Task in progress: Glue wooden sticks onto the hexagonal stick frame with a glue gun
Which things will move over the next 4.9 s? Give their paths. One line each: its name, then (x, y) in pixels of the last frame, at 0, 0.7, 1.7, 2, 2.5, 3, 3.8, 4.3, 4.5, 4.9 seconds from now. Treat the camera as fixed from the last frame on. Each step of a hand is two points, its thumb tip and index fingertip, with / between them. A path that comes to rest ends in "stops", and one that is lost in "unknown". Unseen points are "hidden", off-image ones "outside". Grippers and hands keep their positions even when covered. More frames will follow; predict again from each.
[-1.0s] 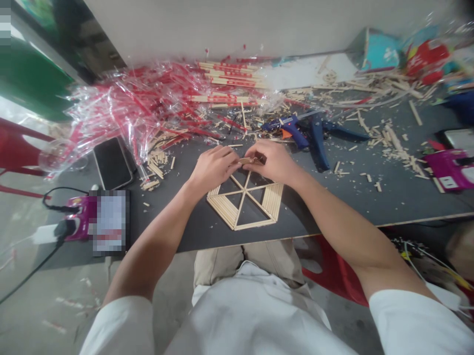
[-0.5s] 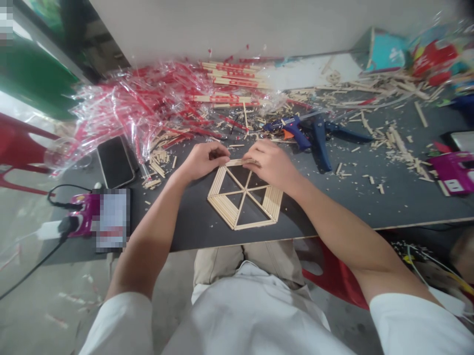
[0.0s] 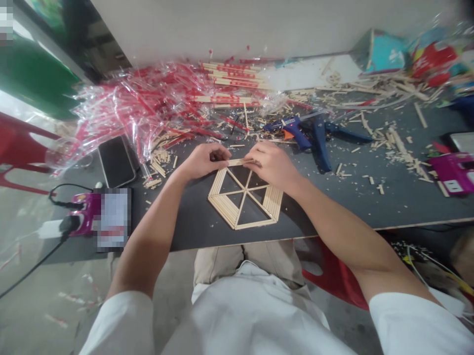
blue hot glue gun: (292, 127) (292, 127) (289, 126) (289, 124) (281, 128) (280, 131) (280, 129) (289, 122) (295, 121) (295, 121)
left hand: (231, 165)/(228, 160) (241, 164)/(239, 157) (243, 165)/(242, 167) stops
right hand: (242, 163)/(242, 165) (254, 148)/(253, 154) (272, 138)/(293, 124) (279, 137)/(294, 127) (279, 144)/(284, 139) (282, 143)/(281, 141) (283, 141)/(281, 137) (285, 135)/(292, 122) (269, 139)/(273, 137) (248, 160)/(260, 159)

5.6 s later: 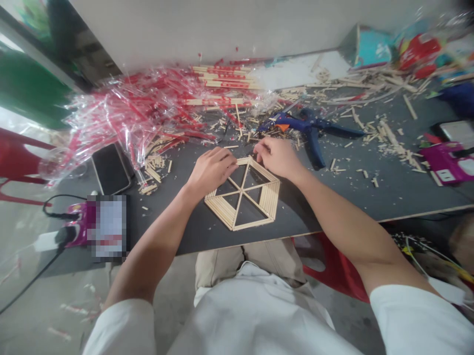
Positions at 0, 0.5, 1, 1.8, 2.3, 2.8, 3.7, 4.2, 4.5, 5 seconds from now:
blue hot glue gun: (285, 121) (285, 121) (285, 121) (285, 121) (285, 121) (285, 121) (277, 125) (256, 133) (252, 135) (258, 130)
left hand: (237, 165)/(235, 166) (218, 155)/(218, 158) (220, 165)/(220, 162) (220, 165)/(221, 163) (212, 154)/(216, 153) (216, 156)/(218, 157) (220, 159)/(222, 159) (220, 159)/(222, 159) (219, 157)/(219, 149) (190, 137)/(191, 136)
right hand: (256, 149)/(256, 158) (253, 148)/(256, 157) (256, 149)/(256, 157) (253, 150)/(252, 154) (259, 135)/(258, 141) (287, 112)/(280, 116) (275, 138)/(285, 129) (261, 146)/(263, 139) (258, 149)/(258, 141) (261, 143)/(263, 136)

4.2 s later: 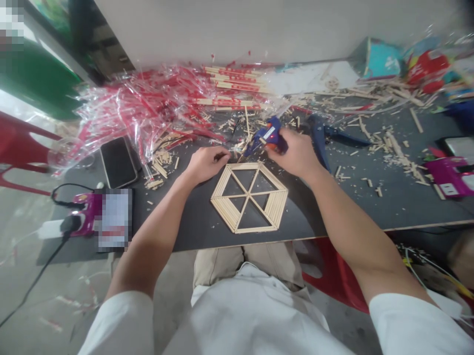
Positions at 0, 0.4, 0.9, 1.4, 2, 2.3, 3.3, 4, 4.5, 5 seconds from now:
blue hot glue gun: (267, 134) (264, 136) (269, 131) (261, 139) (258, 142) (258, 141) (257, 141) (271, 129) (283, 125) (284, 125)
left hand: (226, 158)/(229, 158) (226, 156)/(226, 149) (199, 135)/(200, 134) unknown
right hand: (269, 148)/(271, 141) (265, 151)/(265, 143) (269, 145)/(271, 138) (263, 152)/(261, 143) (261, 152)/(259, 145) (261, 152)/(258, 143) (260, 153)/(257, 143) (266, 146)/(271, 134) (276, 141)/(285, 132) (277, 141)/(285, 131)

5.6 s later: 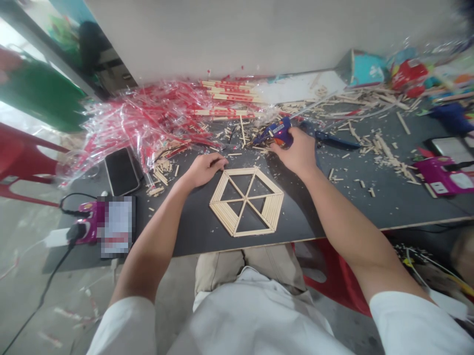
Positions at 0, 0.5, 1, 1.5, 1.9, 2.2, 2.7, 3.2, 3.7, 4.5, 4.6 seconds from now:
left hand: (224, 162)/(226, 166) (219, 154)/(221, 163) (220, 158)/(222, 163) (217, 154)/(216, 164) (212, 160)/(220, 160) (209, 164)/(221, 155) (214, 158)/(221, 153) (214, 156)/(220, 153) (216, 154)/(219, 150) (217, 159)/(221, 153) (221, 161)/(221, 154)

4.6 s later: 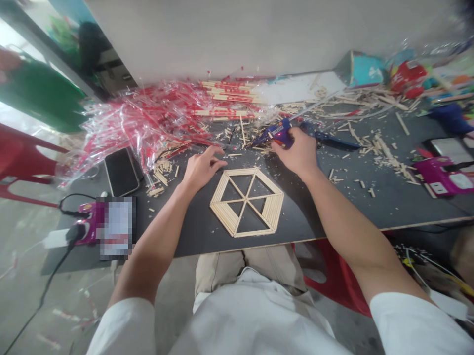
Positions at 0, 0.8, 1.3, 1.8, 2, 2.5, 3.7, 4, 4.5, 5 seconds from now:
left hand: (221, 161)/(221, 154) (209, 162)/(224, 152) (238, 134)/(239, 134) (240, 133)/(238, 132) (235, 136)/(233, 135) (230, 138)/(230, 140) (236, 137)/(241, 142) (238, 137)/(241, 143) (238, 140)/(243, 144) (234, 133)/(241, 137)
right hand: (273, 145)/(280, 137) (278, 142)/(279, 137) (279, 138)/(273, 140) (282, 135)/(276, 137) stops

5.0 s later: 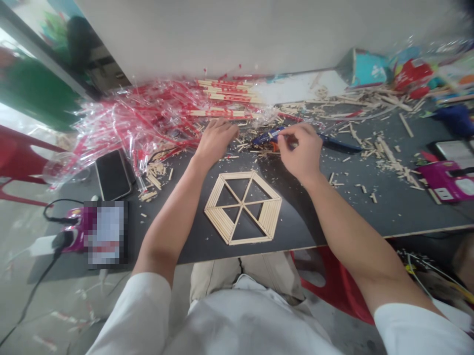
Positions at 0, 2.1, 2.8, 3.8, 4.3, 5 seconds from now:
short wooden stick: hidden (243, 159) (249, 156) (257, 143) (257, 147) (254, 150)
left hand: (231, 135)/(238, 139) (241, 148)/(242, 155) (253, 163)/(247, 165) (262, 157)/(263, 157) (261, 165)/(259, 163) (255, 164)/(250, 168)
right hand: (282, 137)/(279, 138) (255, 163)/(253, 163) (258, 160)/(256, 162) (260, 155)/(267, 159) (255, 166)/(267, 163) (254, 168)/(266, 165)

